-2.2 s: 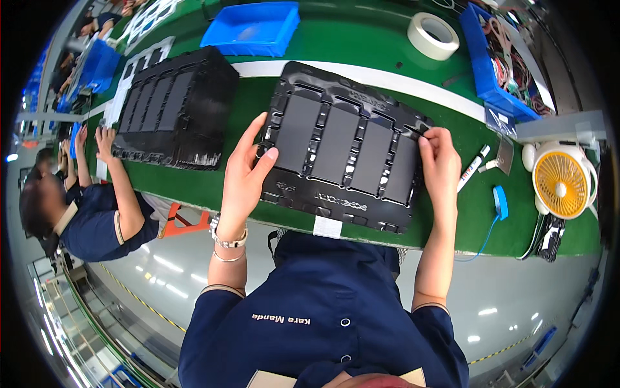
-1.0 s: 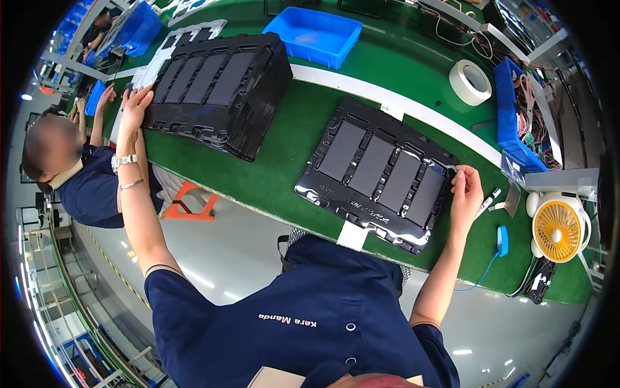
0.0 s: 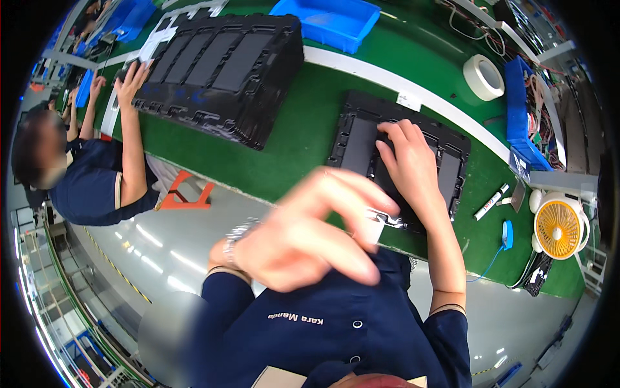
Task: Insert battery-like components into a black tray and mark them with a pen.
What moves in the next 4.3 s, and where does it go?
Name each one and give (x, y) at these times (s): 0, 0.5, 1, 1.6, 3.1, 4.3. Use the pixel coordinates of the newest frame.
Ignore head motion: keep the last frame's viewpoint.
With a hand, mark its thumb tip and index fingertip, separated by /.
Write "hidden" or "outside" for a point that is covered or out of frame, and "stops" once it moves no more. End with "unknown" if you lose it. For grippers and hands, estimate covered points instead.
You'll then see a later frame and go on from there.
flat dark gray battery: (359, 145) (359, 145) (381, 149) (356, 155) (371, 180) hidden
flat dark gray battery: (396, 155) (396, 155) (396, 155) (396, 155) (396, 155) (365, 152)
left hand: (340, 241)/(345, 252) (388, 339)/(409, 375) (388, 249)/(409, 218) (370, 184)/(360, 156) (365, 177)/(383, 197) (375, 181)/(366, 157)
right hand: (384, 144)/(389, 132) (379, 133)/(385, 124) (403, 143)/(409, 135) (385, 178)/(381, 176) (396, 158)/(401, 160) (388, 180)/(386, 175)

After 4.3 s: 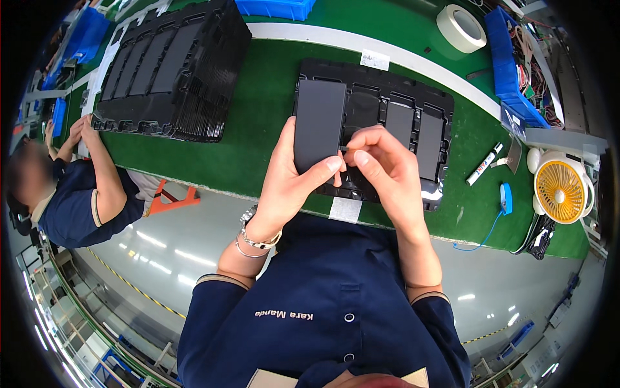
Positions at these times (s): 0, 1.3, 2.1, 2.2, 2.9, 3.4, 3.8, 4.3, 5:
flat dark gray battery: (320, 126) (352, 159) (363, 113) (363, 113) (363, 113) (363, 113) (363, 113) (363, 113) (362, 129)
flat dark gray battery: (398, 124) (398, 124) (390, 150) (379, 147) (350, 131) (357, 139) (373, 165) (387, 152) (401, 136)
left hand: (339, 158)/(326, 131) (350, 165)/(372, 182) (372, 167)/(369, 135) (376, 172)/(371, 142) (363, 163)/(351, 134) (363, 163)/(351, 134) (370, 166)/(387, 195) (369, 158)/(369, 149) (355, 151)/(362, 115)
right hand: (354, 154)/(352, 148) (380, 131)/(379, 138) (413, 126)/(416, 116) (408, 129)/(409, 114) (373, 158)/(372, 159) (374, 162)/(372, 156) (401, 136)/(398, 143) (405, 137)/(405, 112) (434, 130)/(440, 121)

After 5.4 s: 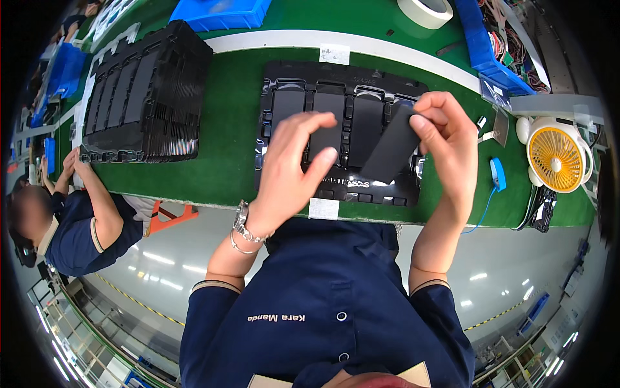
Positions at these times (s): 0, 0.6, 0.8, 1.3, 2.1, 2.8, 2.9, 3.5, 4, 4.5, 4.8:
black plastic tray of batteries: (343, 131) (343, 131) (343, 131) (343, 131) (343, 131) (343, 131) (343, 131) (340, 123) (138, 118) (124, 108) (126, 99)
flat dark gray battery: (288, 112) (288, 112) (288, 112) (288, 112) (288, 112) (288, 112) (288, 112) (287, 116) (88, 148) (84, 133) (90, 118)
flat dark gray battery: (327, 126) (327, 126) (327, 126) (327, 126) (327, 126) (327, 126) (327, 126) (336, 122) (122, 119) (105, 114) (108, 105)
flat dark gray battery: (365, 131) (365, 131) (365, 131) (365, 131) (365, 131) (365, 131) (365, 131) (375, 132) (152, 98) (125, 98) (128, 92)
flat dark gray battery: (391, 145) (288, 131) (281, 134) (277, 139) (320, 163) (402, 139) (402, 139) (408, 138) (217, 62) (152, 78) (153, 77)
left hand: (326, 150)/(329, 117) (312, 157)/(295, 132) (305, 159)/(284, 134) (291, 162)/(279, 141) (302, 167)/(324, 173) (267, 143)/(256, 126) (266, 143)/(255, 126) (266, 153)/(250, 108) (92, 192)/(84, 153) (80, 164)/(82, 149) (80, 147)/(83, 135)
right hand: (409, 119)/(414, 109) (321, 147)/(319, 147) (312, 150)/(311, 151) (307, 155)/(303, 150) (328, 135)/(323, 118) (426, 116)/(421, 105) (427, 116)/(424, 104) (440, 115)/(439, 109) (454, 112)/(445, 108) (448, 111)/(440, 106) (502, 210)/(438, 137)

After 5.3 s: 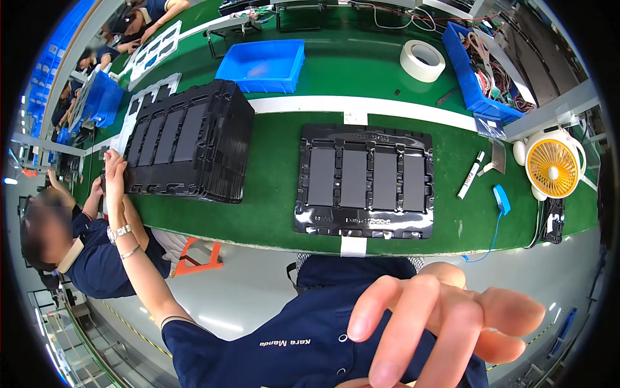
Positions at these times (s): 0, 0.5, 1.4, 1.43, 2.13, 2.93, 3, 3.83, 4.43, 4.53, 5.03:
flat dark gray battery: (322, 177) (322, 177) (322, 177) (322, 177) (325, 182) (306, 147) (306, 148) (312, 153) (327, 174) (326, 174) (315, 172)
left hand: (125, 159)/(124, 154) (130, 157)/(127, 155) (121, 164)/(116, 157) (119, 166)/(113, 159) (317, 153)/(308, 129) (320, 165)/(312, 137) (321, 167)/(312, 137) (323, 174)/(312, 147) (330, 177)/(347, 195) (331, 176)/(348, 195) (318, 160)/(315, 134)
right hand: (500, 348)/(556, 308) (501, 346)/(558, 282) (503, 343)/(426, 338) (477, 321)/(395, 293) (335, 159)/(340, 152) (328, 161)/(327, 165) (329, 162)/(327, 166) (329, 168)/(327, 168) (350, 150)/(358, 160) (349, 150)/(356, 161) (364, 146)/(363, 142)

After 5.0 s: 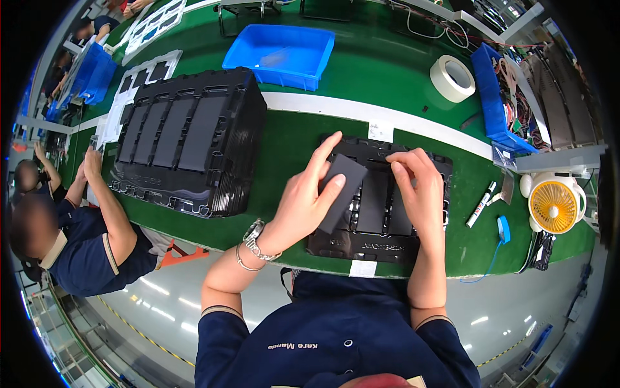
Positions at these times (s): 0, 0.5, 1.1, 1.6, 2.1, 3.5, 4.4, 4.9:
flat dark gray battery: (373, 199) (373, 199) (343, 165) (339, 167) (345, 177) (325, 231) (365, 228) (377, 226)
left hand: (342, 178)/(341, 147) (334, 172)/(335, 152) (352, 191)/(348, 162) (349, 190)/(343, 164) (348, 191)/(342, 160) (341, 242)/(325, 216) (346, 231)/(369, 230) (369, 233)/(392, 242)
right hand: (391, 168)/(390, 162) (385, 177)/(390, 169) (373, 180)/(369, 173) (358, 188)/(355, 191) (362, 187)/(356, 191) (352, 238)/(347, 235) (415, 188)/(413, 179) (404, 196)/(399, 184)

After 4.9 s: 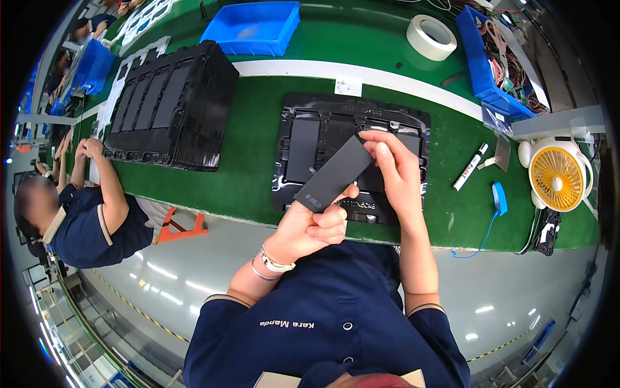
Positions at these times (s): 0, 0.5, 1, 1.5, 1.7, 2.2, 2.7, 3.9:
flat dark gray battery: (334, 175) (360, 159) (342, 167) stops
white paint marker pen: (470, 167) (470, 167) (470, 167) (456, 195) (398, 243) (451, 277) (389, 188) (379, 183)
left hand: (330, 184)/(355, 194) (347, 221)/(367, 232) (325, 215)/(336, 211) (350, 226)/(355, 205) (367, 239)/(361, 211) (301, 258)/(289, 255) (321, 178)/(320, 165) (324, 177)/(321, 171)
right hand: (371, 148)/(366, 136) (378, 144)/(375, 130) (412, 153)/(411, 139) (443, 187)/(450, 181) (379, 243)/(388, 236) (432, 281)/(427, 276) (357, 170)/(355, 171) (347, 162)/(353, 176)

